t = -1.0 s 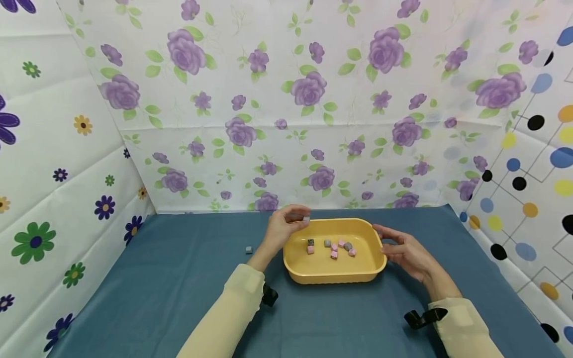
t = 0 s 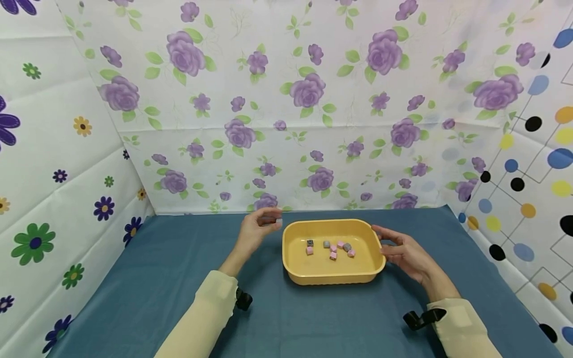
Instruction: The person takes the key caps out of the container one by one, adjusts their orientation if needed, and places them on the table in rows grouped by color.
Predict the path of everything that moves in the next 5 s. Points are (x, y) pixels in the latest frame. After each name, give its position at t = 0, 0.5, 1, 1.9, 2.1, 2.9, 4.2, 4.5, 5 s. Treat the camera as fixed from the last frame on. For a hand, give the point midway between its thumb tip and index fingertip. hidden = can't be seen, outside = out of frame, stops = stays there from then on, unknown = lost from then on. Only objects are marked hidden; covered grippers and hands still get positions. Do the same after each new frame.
gray key cap: (279, 221) (265, 222) (249, 225) (239, 232) (238, 234) (237, 248) stops
left hand: (279, 217) (265, 217) (251, 219) (240, 225) (238, 228) (238, 240) (239, 243) (240, 237) (250, 231)

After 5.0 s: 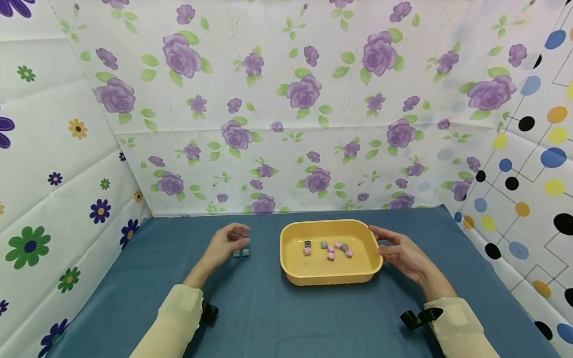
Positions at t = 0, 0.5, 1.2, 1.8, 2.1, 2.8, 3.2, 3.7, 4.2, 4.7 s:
gray key cap: (307, 244) (307, 244) (307, 244) (307, 244) (307, 244) (307, 244) (307, 244) (311, 244) (318, 247) (320, 247)
left hand: (247, 232) (259, 232) (272, 225) (285, 219) (291, 217) (309, 219) (314, 222) (319, 225) (320, 236) (321, 244)

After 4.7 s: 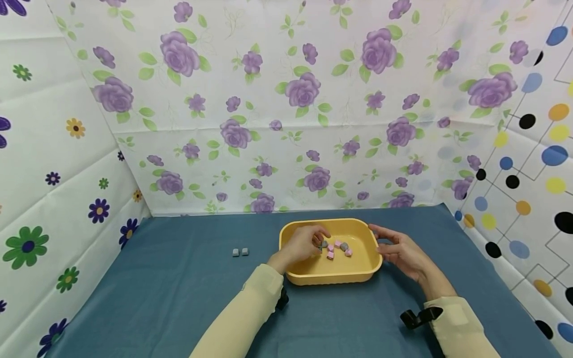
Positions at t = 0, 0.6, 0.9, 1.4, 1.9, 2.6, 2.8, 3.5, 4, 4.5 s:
gray key cap: (320, 247) (322, 244) (324, 241) (323, 239) (324, 239) (324, 238) stops
left hand: (321, 244) (323, 242) (325, 239) (323, 234) stops

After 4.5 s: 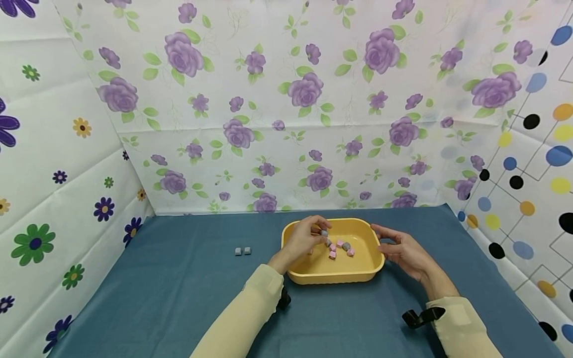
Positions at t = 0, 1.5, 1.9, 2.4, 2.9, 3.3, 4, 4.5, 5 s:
gray key cap: (324, 234) (301, 228) (285, 226) (267, 228) (248, 233) (238, 236) (228, 243) (228, 247) (229, 252)
left hand: (325, 231) (300, 224) (284, 223) (267, 224) (249, 229) (239, 231) (230, 237) (229, 242) (229, 246)

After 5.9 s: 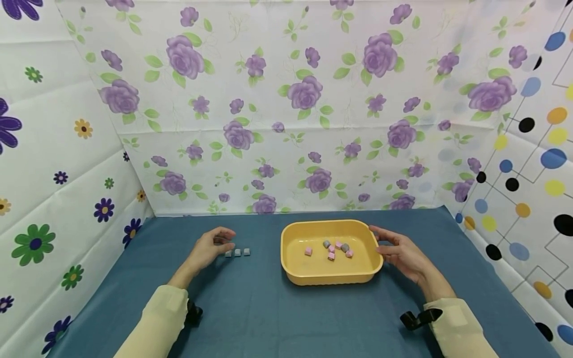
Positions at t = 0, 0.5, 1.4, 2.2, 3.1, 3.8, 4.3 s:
left hand: (233, 238) (250, 226) (282, 215) (304, 213) (324, 217) (327, 227) (324, 235)

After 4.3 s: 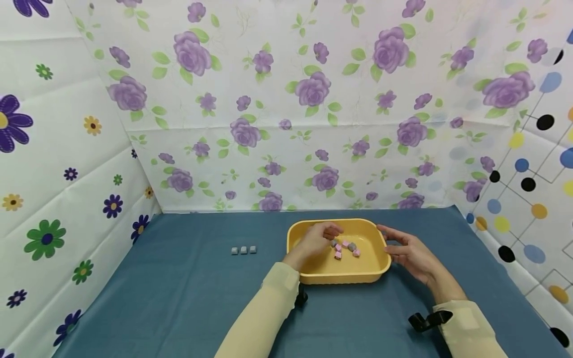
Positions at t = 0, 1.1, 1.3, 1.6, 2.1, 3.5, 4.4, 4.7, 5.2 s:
gray key cap: (333, 243) (335, 248) (335, 245) (336, 242) (337, 237) (324, 223) (287, 223) (279, 222) (265, 223)
left hand: (331, 234) (334, 244) (334, 241) (336, 238) (335, 232) (321, 219) (284, 218) (278, 216) (264, 218)

